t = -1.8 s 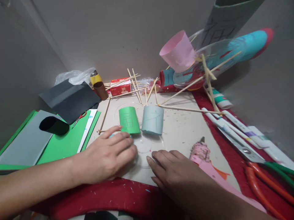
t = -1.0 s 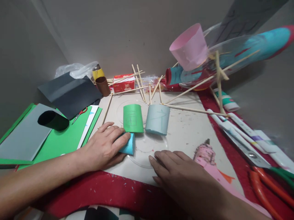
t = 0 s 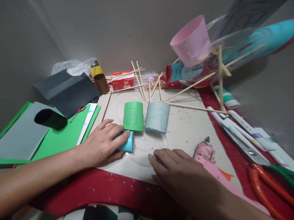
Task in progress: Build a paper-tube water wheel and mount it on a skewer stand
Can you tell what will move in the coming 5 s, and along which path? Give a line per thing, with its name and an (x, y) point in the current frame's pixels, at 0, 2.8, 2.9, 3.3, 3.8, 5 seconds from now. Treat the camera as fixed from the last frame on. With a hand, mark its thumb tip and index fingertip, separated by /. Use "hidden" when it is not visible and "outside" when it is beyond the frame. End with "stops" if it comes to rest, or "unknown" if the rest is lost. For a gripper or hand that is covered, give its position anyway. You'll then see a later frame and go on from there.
black paper tube: (51, 119) (137, 171) (139, 166) (154, 167) (153, 165) (165, 151)
left hand: (125, 149)/(129, 135) (130, 199)/(137, 189) (132, 193)/(139, 181) (158, 201)/(163, 183) (159, 201)/(165, 186) (166, 206)/(166, 191)

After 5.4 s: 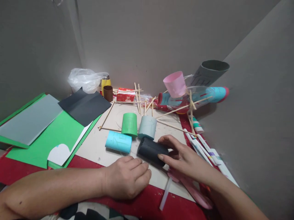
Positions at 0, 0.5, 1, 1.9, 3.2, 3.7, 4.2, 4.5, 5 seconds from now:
brown paper tube: (108, 93) (108, 93) (108, 93) (108, 93) (109, 92) (107, 80) (113, 170) (127, 168) (127, 161)
left hand: (146, 178)/(150, 173) (144, 171)/(148, 163) (147, 201)/(144, 197) (140, 182)/(137, 183) (107, 92)/(109, 90) (105, 89)/(104, 90) (101, 201)/(105, 197) (117, 193)/(123, 186) (125, 192)/(121, 180)
right hand: (160, 154)/(159, 147) (161, 153)/(160, 146) (168, 152)/(162, 145) (168, 154)/(158, 149) unknown

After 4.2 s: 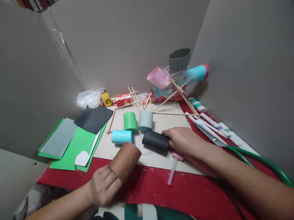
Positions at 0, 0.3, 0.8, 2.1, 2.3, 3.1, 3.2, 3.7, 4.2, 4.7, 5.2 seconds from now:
brown paper tube: (125, 162) (135, 158) (137, 154) (136, 154) (137, 154) (136, 153) (136, 153) (136, 153) (128, 156) (91, 124) (88, 129)
left hand: (117, 184)/(122, 183) (129, 177)/(134, 172) (139, 179)/(134, 170) (142, 172)/(135, 175) (142, 173)/(134, 177) (140, 172)/(135, 174) (140, 171)/(135, 174) (141, 172)/(133, 172) (124, 174)/(125, 177) (93, 130)/(93, 132) (98, 131)/(98, 130)
right hand: (171, 139)/(166, 140) (173, 139)/(167, 141) (169, 138)/(165, 141) (166, 141)/(153, 134) (166, 138)/(154, 136) (169, 138)/(153, 136) (168, 139)/(153, 136) (169, 139)/(155, 137) (167, 138)/(157, 138) (170, 137)/(160, 139) (168, 135)/(157, 135)

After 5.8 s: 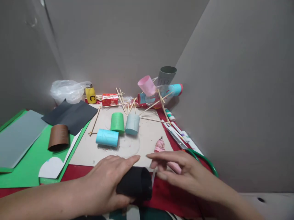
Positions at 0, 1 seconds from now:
black paper tube: (135, 183) (130, 177)
pink hot glue gun: (165, 156) (187, 155)
left hand: (130, 197)/(139, 159) (126, 190)/(131, 170)
right hand: (156, 169)/(146, 159) (171, 159)/(162, 153)

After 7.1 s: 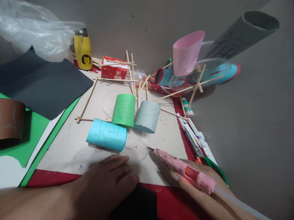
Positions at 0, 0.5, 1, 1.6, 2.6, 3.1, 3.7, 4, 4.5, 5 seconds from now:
black paper tube: (136, 204) (136, 204) (137, 206) outside (154, 155) (156, 152) (155, 149) (154, 149) (154, 156) (154, 154)
left hand: (129, 219)/(138, 179) outside/(137, 180) outside/(139, 187) outside/(151, 189) (143, 215)/(154, 189) (143, 182)/(157, 161) (143, 175)/(157, 155) (143, 175)/(156, 156) (142, 188)/(157, 166) (137, 195)/(149, 173)

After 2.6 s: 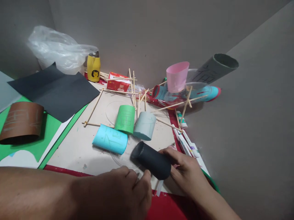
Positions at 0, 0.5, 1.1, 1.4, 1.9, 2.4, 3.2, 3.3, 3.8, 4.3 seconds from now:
black paper tube: (151, 160) (153, 157) (152, 154) (151, 154) (151, 158) (151, 157) (151, 153) (151, 153) (151, 154) (153, 154)
left hand: (140, 210)/(150, 188) (140, 179)/(153, 162) (141, 174)/(153, 158) (141, 175)/(153, 159) (140, 183)/(153, 166) (135, 191)/(146, 173) (131, 181)/(140, 169) (132, 180)/(142, 167) (132, 177)/(141, 163) (128, 175)/(138, 164)
right hand: (164, 159)/(159, 161) (162, 155)/(157, 156) (160, 155)/(155, 154) (159, 153)/(154, 154) (179, 161)/(173, 149) (154, 166)/(151, 149) (154, 161)/(149, 144) (154, 161)/(149, 144) (153, 162)/(148, 143) (189, 167)/(182, 153)

